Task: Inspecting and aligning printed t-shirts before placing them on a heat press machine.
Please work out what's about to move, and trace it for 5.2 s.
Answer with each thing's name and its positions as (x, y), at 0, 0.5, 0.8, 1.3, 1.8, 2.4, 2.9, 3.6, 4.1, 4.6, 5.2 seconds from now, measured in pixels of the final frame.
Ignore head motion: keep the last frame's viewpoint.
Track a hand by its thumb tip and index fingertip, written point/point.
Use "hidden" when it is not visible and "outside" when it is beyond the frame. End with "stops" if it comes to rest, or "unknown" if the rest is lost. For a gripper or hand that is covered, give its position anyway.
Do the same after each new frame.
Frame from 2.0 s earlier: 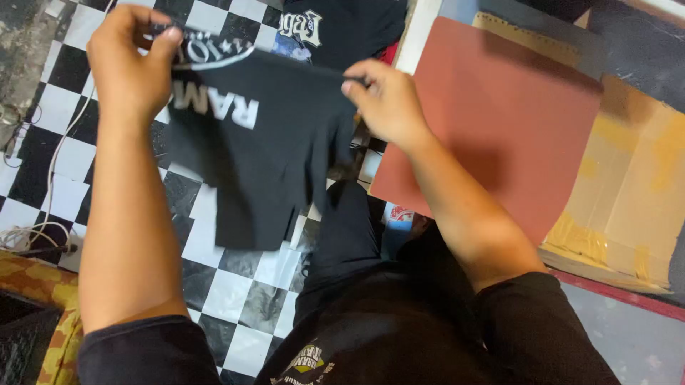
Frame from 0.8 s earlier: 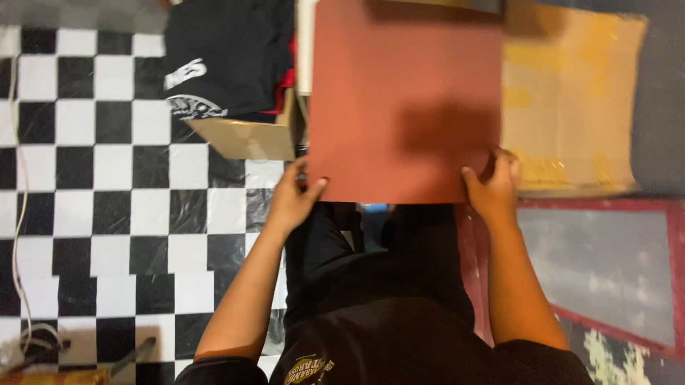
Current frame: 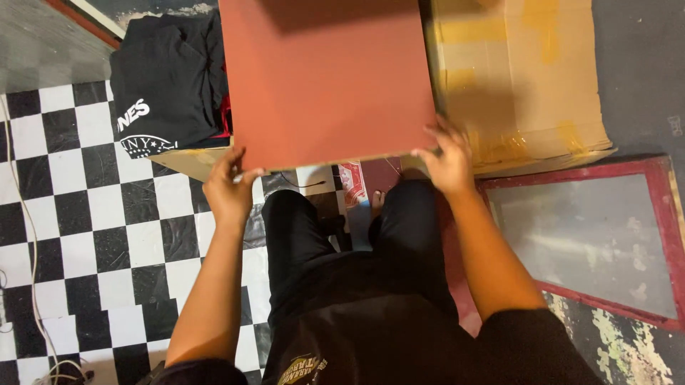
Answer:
reddish-brown heat press pad: (329, 70) (325, 61) (323, 52) (296, 46) stops
black Ramones t-shirt: (168, 88) (168, 88) (168, 88) (168, 88) (168, 88) (162, 84) (124, 90) outside outside outside (210, 90)
stack of black and red printed t-shirts: (173, 83) (173, 83) (173, 83) (173, 83) (173, 83) (157, 79) (114, 83) outside outside outside (195, 73)
left hand: (263, 167)/(241, 146) (263, 147)/(240, 126) (263, 145)/(242, 127) (250, 171)/(226, 149) (133, 154)/(122, 154) (142, 119)/(131, 131) (93, 123)/(97, 129) outside outside outside (199, 126)/(200, 132)
right hand: (413, 151)/(426, 126) (408, 126)/(420, 99) (410, 124)/(420, 100) (349, 151)/(345, 146) (193, 123)/(213, 114) (194, 112)/(222, 106) (158, 105)/(178, 89) (30, 64)/(41, 13) (60, 177)/(62, 147) (61, 67)/(52, 23) (280, 76)/(282, 54)

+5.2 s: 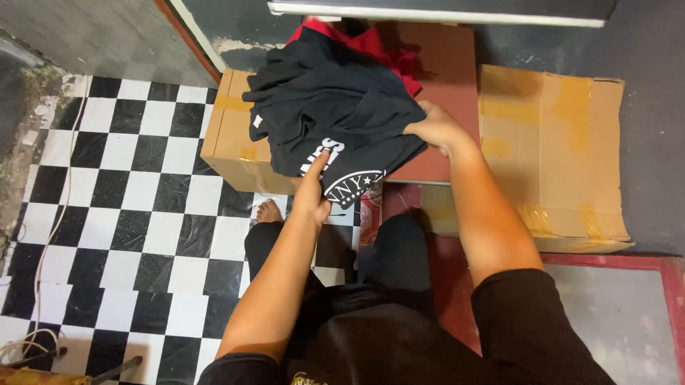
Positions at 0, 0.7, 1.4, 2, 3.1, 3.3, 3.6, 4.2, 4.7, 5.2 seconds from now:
reddish-brown heat press pad: (441, 80) (441, 80) (441, 80) (473, 142) (395, 223) stops
black Ramones t-shirt: (337, 123) (365, 114) (382, 116) (377, 117) (372, 168) (369, 172) (380, 181) (387, 167) (386, 178) (431, 119)
stack of black and red printed t-shirts: (337, 107) (371, 110) (389, 108) (386, 111) (385, 157) (384, 161) (386, 165) (395, 154) (395, 159) (434, 115)
left hand: (325, 152)/(314, 156) (338, 138)/(333, 112) (341, 126)/(326, 123) (340, 139)/(321, 137) (331, 193)/(312, 189) (334, 195)/(320, 186) (343, 194)/(324, 185) (337, 158)/(313, 147) (342, 169)/(325, 165) (377, 109)/(370, 92)
right hand: (404, 126)/(407, 107) (420, 109)/(432, 86) (470, 135)/(466, 138) (467, 159)/(488, 149) (379, 221)/(383, 171) (374, 208)/(383, 159) (470, 146)/(474, 147) (433, 172)/(460, 135) (443, 180)/(461, 170) (499, 122)/(509, 98)

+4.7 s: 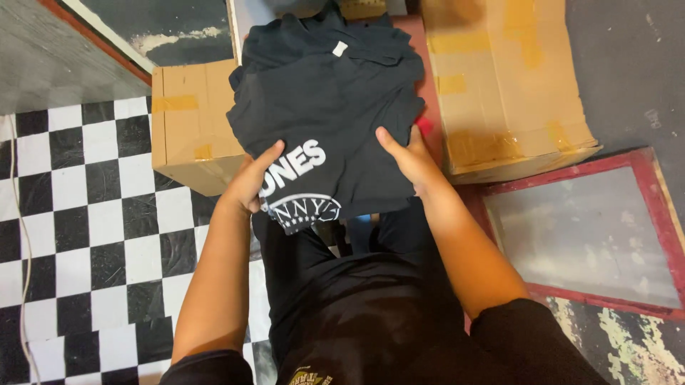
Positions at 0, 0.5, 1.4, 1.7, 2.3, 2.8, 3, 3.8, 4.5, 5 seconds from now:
black Ramones t-shirt: (326, 144) (349, 71) (354, 107) (350, 110) (347, 104) (374, 86) (374, 86) (361, 94) (407, 76) (362, 81)
stack of black and red printed t-shirts: (330, 123) (351, 66) (357, 105) (353, 109) (352, 104) (345, 109) (343, 109) (349, 104) (345, 110) (346, 97)
left hand: (278, 147)/(266, 147) (287, 74)/(279, 57) (307, 169)/(295, 156) (292, 166)/(285, 158) (295, 168)/(289, 156) (284, 160)/(279, 155) (290, 153)/(283, 153) (312, 135)/(302, 128) (294, 159)/(279, 155) (304, 133)/(291, 123)
right hand: (380, 131)/(400, 116) (416, 56)/(424, 29) (384, 158)/(382, 133) (422, 152)/(417, 140) (356, 172)/(361, 143) (368, 91)/(367, 93) (376, 86)/(379, 82) (323, 146)/(327, 135) (391, 96)/(413, 79) (342, 132)/(353, 106)

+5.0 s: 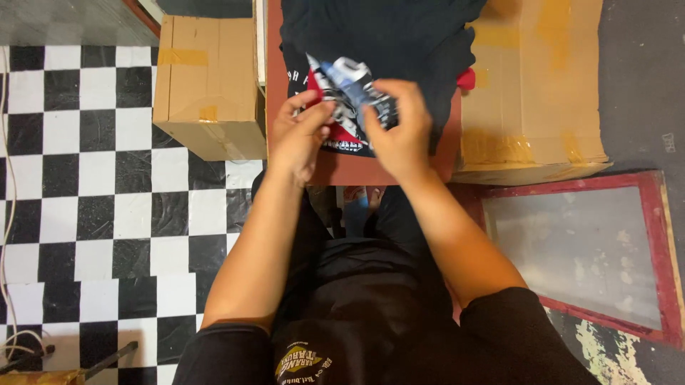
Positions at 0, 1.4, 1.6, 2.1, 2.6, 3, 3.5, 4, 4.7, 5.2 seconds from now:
black Ramones t-shirt: (396, 56) (401, 55) (399, 55) (427, 42) (407, 64) (405, 65) (434, 54) (415, 72) (448, 58) (416, 71)
stack of black and red printed t-shirts: (375, 73) (374, 74) (375, 71) (367, 80) (377, 81) (377, 79) (375, 86) (383, 83) (379, 88) (397, 75)
left hand: (326, 105)/(313, 94) (343, 111)/(336, 113) (354, 109)/(348, 105) (292, 123)/(282, 124) (325, 99)/(317, 101) (345, 90)/(337, 93) (298, 116)/(295, 120) (345, 78)/(339, 80) (316, 127)/(304, 129) (344, 106)/(342, 103)
right hand: (369, 107)/(386, 80) (380, 109)/(395, 93) (358, 121)/(370, 95) (413, 82)/(433, 74) (382, 107)/(392, 92) (361, 104)/(377, 90) (411, 86)/(433, 83) (346, 107)/(371, 88) (410, 77)/(440, 77) (356, 120)/(372, 93)

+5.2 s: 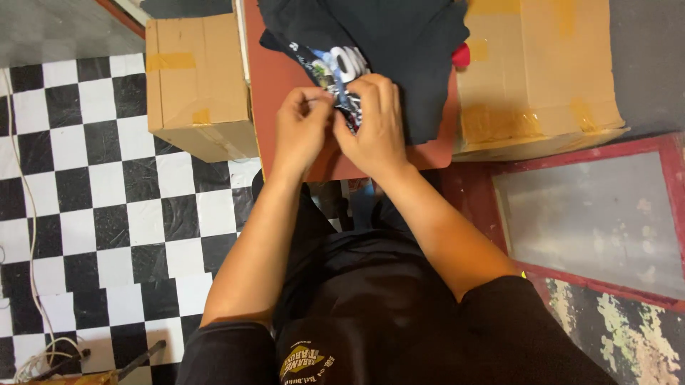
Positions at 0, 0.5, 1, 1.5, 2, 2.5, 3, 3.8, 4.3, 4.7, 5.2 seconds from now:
reddish-brown heat press pad: (300, 96) (300, 96) (300, 96) (300, 96) (300, 96) (300, 96) (361, 76) (357, 64) (353, 22) (345, 2) outside
black Ramones t-shirt: (401, 53) (350, 67) (343, 76) (336, 71) (419, 99) (571, 48) (530, 50) stops
stack of black and red printed t-shirts: (383, 59) (353, 63) (348, 65) (340, 58) (417, 84) (578, 52) (537, 52) stops
left hand: (327, 100)/(326, 97) (299, 114)/(262, 96) (301, 95)/(287, 97) (312, 98)/(301, 86) (421, 120)/(411, 80) (566, 31)/outside (297, 144)/(288, 129) (288, 179)/(263, 148) (288, 128)/(264, 100) (280, 98)/(256, 69) (282, 112)/(260, 90)
right hand: (339, 116)/(350, 86) (371, 115)/(374, 90) (396, 102)/(420, 85) (395, 88)/(397, 87) (486, 140)/(497, 107) (606, 87)/(633, 83) (449, 135)/(458, 126) (438, 163)/(471, 109) (431, 111)/(456, 71) (423, 80)/(444, 43) (425, 95)/(444, 67)

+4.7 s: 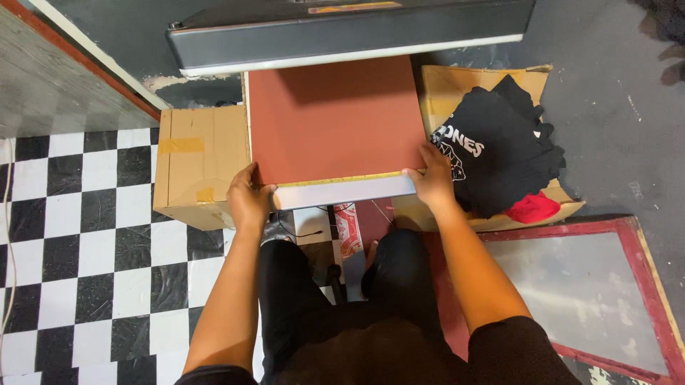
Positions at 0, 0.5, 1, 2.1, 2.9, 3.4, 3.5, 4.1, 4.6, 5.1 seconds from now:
reddish-brown heat press pad: (336, 115) (335, 115) (337, 129) (344, 125) (342, 123) (341, 124) (342, 128) (337, 133) (336, 119) (358, 139)
left hand: (275, 187)/(254, 162) (275, 200)/(257, 180) (274, 212)/(256, 192) (281, 206)/(260, 185) (282, 207)/(260, 187) (269, 197)/(253, 190) (266, 198)/(251, 191) (264, 200)/(253, 196) (262, 198)/(251, 195) (326, 237)/(325, 230)
right hand: (404, 171)/(422, 143) (407, 185)/(422, 163) (413, 197)/(427, 173) (414, 191)/(429, 168) (413, 193)/(428, 170) (419, 182)/(429, 169) (422, 181)/(435, 168) (416, 183)/(429, 169) (420, 178)/(428, 164) (449, 174)/(457, 173)

